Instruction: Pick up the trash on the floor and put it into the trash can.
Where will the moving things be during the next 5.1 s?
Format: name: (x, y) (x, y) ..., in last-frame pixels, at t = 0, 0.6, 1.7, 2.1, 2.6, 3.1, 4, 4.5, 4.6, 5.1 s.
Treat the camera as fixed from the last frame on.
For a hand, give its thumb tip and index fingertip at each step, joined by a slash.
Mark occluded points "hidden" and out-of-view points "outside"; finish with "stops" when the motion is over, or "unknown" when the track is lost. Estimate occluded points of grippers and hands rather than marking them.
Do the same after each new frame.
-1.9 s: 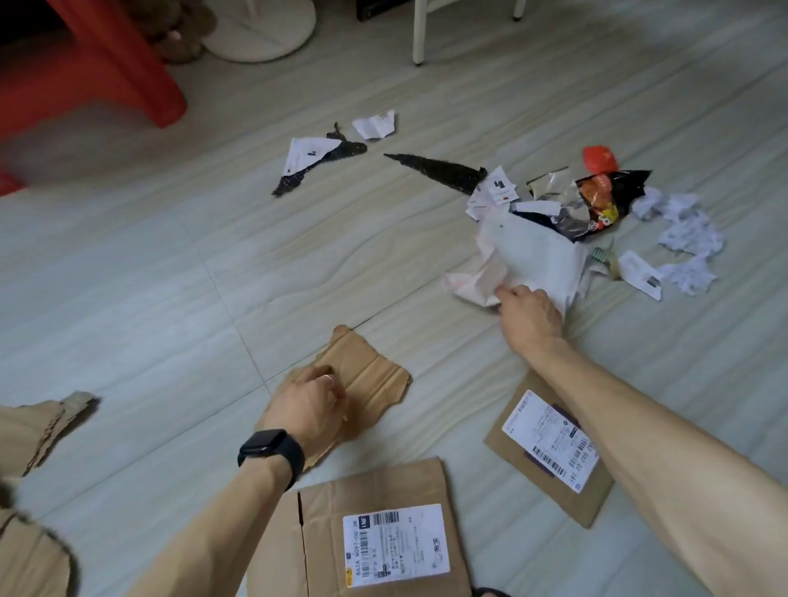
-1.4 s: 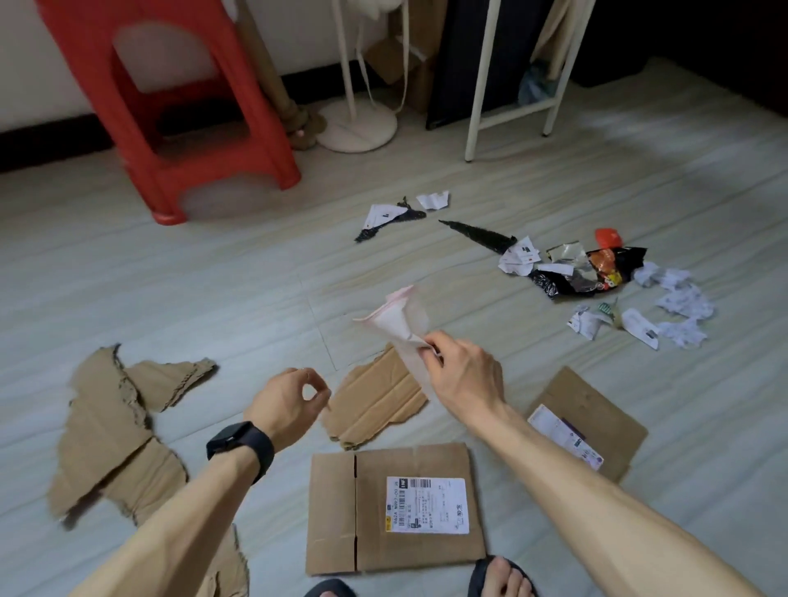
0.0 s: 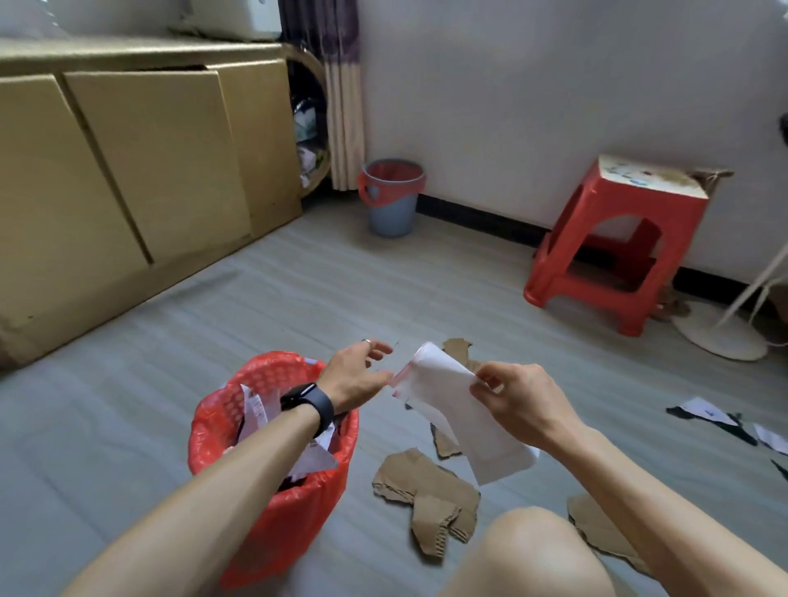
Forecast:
translucent plastic bag with pink print: (462, 412) (669, 434) outside outside outside (745, 521) (747, 495) (787, 493) (767, 509) (725, 513)
left hand: (393, 376)/(391, 354) (644, 368)/(639, 363) (711, 431)/(700, 423) (727, 458)/(707, 404) (734, 470)/(715, 422) (718, 416)/(700, 427) (711, 400)/(685, 399) (723, 453)/(722, 425) (686, 450)/(703, 431) (687, 480)/(693, 447)
right hand: (475, 383)/(475, 387) (714, 416)/(728, 400) outside outside outside outside outside outside outside outside

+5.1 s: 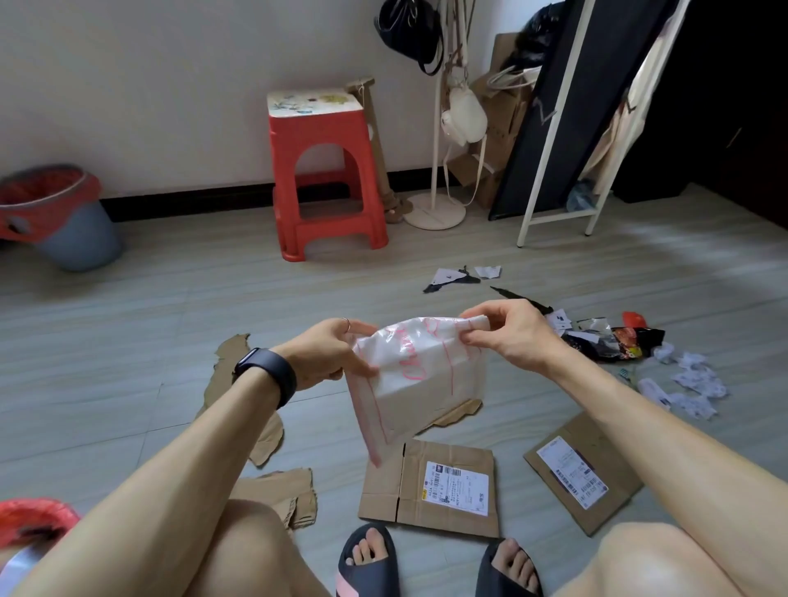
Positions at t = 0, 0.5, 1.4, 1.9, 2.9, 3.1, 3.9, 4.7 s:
translucent plastic bag with pink print: (415, 375) (419, 340) (332, 341) (232, 357) outside outside outside outside
left hand: (379, 372)/(381, 338) (358, 295)/(349, 304) (282, 334)/(259, 352) (209, 370)/(211, 338) outside outside (14, 596)/outside outside
right hand: (461, 338)/(460, 323) (465, 290)/(469, 276) (385, 304)/(402, 313) (298, 351)/(294, 320) (48, 544)/(73, 505) (21, 555)/(42, 501) (76, 571)/(65, 533) (85, 490)/(95, 447)

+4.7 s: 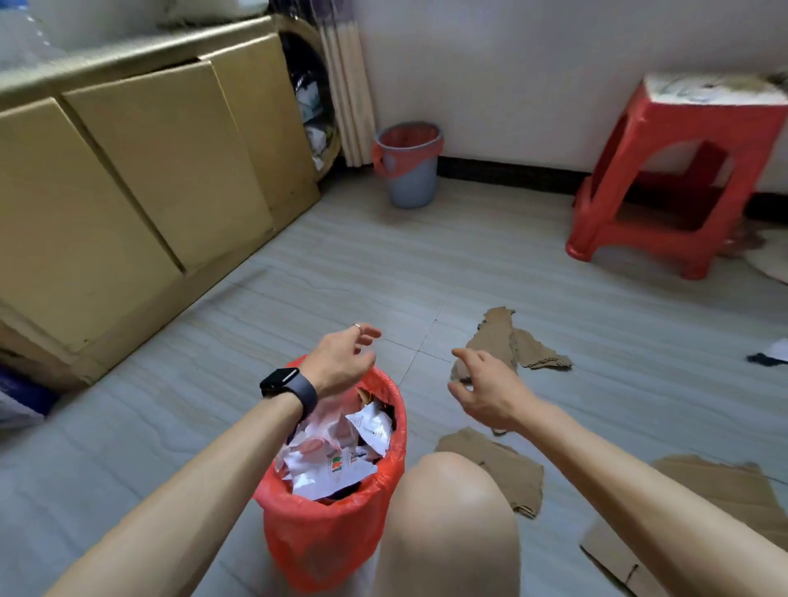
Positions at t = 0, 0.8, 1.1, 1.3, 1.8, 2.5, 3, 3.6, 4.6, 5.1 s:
pointed black plastic strip with white label: outside outside outside outside outside outside outside outside (339, 387) (376, 419)
white paper scraps with green print: outside outside outside outside outside outside outside outside (378, 389) (361, 418)
left hand: (372, 355)/(379, 339) outside outside outside outside outside outside outside (328, 418)/(353, 409) (355, 399)/(345, 373)
right hand: (450, 380)/(454, 350) outside outside outside outside outside outside outside (397, 389)/(373, 382) (389, 419)/(399, 368)

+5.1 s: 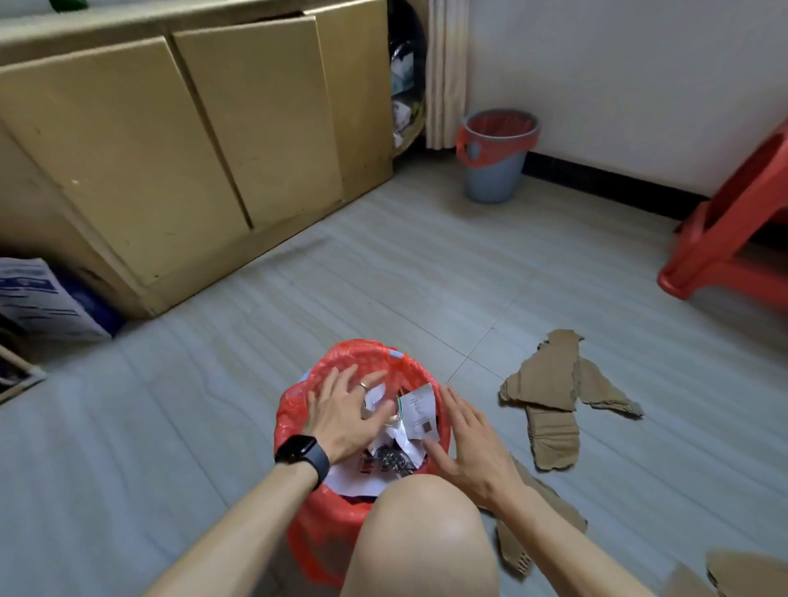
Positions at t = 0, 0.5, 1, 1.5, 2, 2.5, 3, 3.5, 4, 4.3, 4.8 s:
black and orange foil snack wrapper: outside outside outside outside outside outside outside outside outside outside (424, 362)
large crumpled white paper: outside outside outside outside outside outside outside outside outside outside (578, 350)
left hand: (390, 404)/(383, 373) (414, 436)/(398, 411) (519, 357)/(520, 314) outside outside outside outside outside outside outside (404, 327)/(421, 300)
right hand: (423, 435)/(442, 381) (432, 443)/(452, 398) (644, 427)/(671, 361) outside outside outside outside outside outside outside (573, 370)/(561, 353)

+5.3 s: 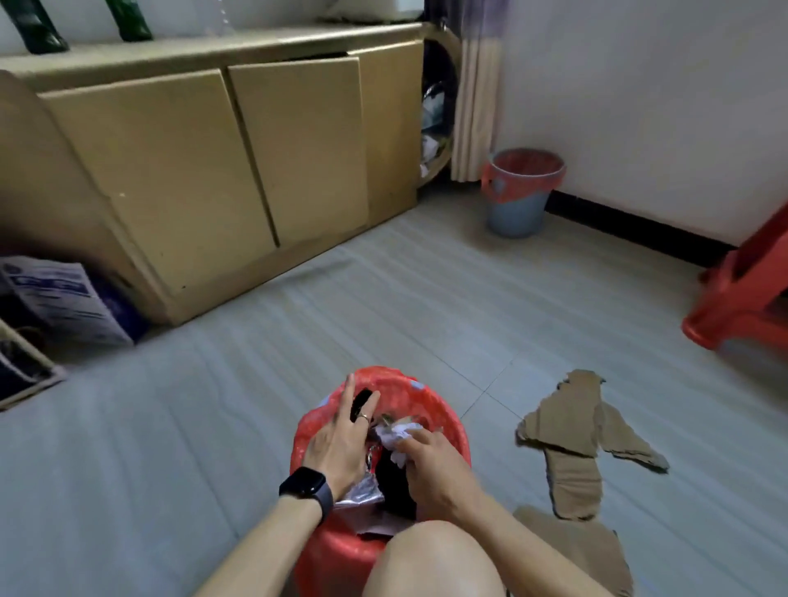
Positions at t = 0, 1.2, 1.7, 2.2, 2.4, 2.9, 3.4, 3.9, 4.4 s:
black and orange foil snack wrapper: (376, 474) (357, 471) (363, 462) (411, 504) stops
large crumpled white paper: (396, 434) (426, 465) stops
left hand: (356, 442)/(374, 390) (413, 487)/(404, 453) (416, 481)/(408, 441) (417, 449)/(416, 398) (460, 400)/(466, 344) outside outside outside outside
right hand: (414, 466)/(386, 447) (454, 468)/(468, 430) (454, 467)/(467, 426) (487, 457)/(499, 415) (566, 445)/(567, 396) outside unknown

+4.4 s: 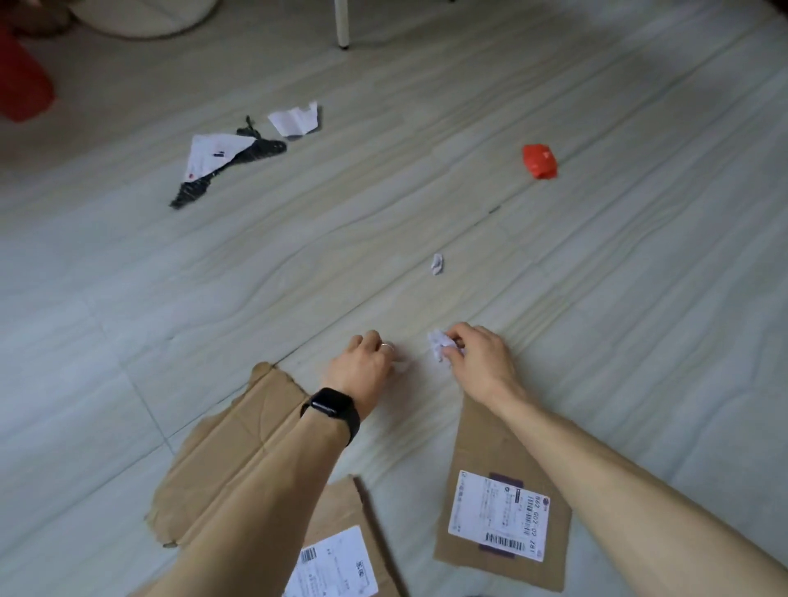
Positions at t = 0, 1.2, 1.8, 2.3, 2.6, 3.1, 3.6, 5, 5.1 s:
small crumpled white paper: (443, 345) (323, 241) (314, 310) (253, 395) (246, 442) (114, 464) hidden hidden hidden
white paper strip: (398, 362) (234, 180) hidden hidden hidden outside hidden hidden hidden
torn black plastic scrap: (240, 158) (270, 170) (268, 271) (105, 362) (159, 362) (94, 372) stops
triangular white label scrap: (214, 153) (230, 160) (228, 289) (97, 399) (152, 370) outside hidden hidden hidden
left hand: (392, 361)/(382, 354) (232, 179)/(229, 174) (205, 325)/(217, 323) (144, 428)/(153, 423) (134, 405)/(139, 379) outside unknown
right hand: (447, 347)/(449, 346) (328, 246)/(332, 244) (313, 305)/(319, 300) (266, 389)/(267, 389) (248, 442)/(254, 433) (111, 466)/(117, 451) unknown

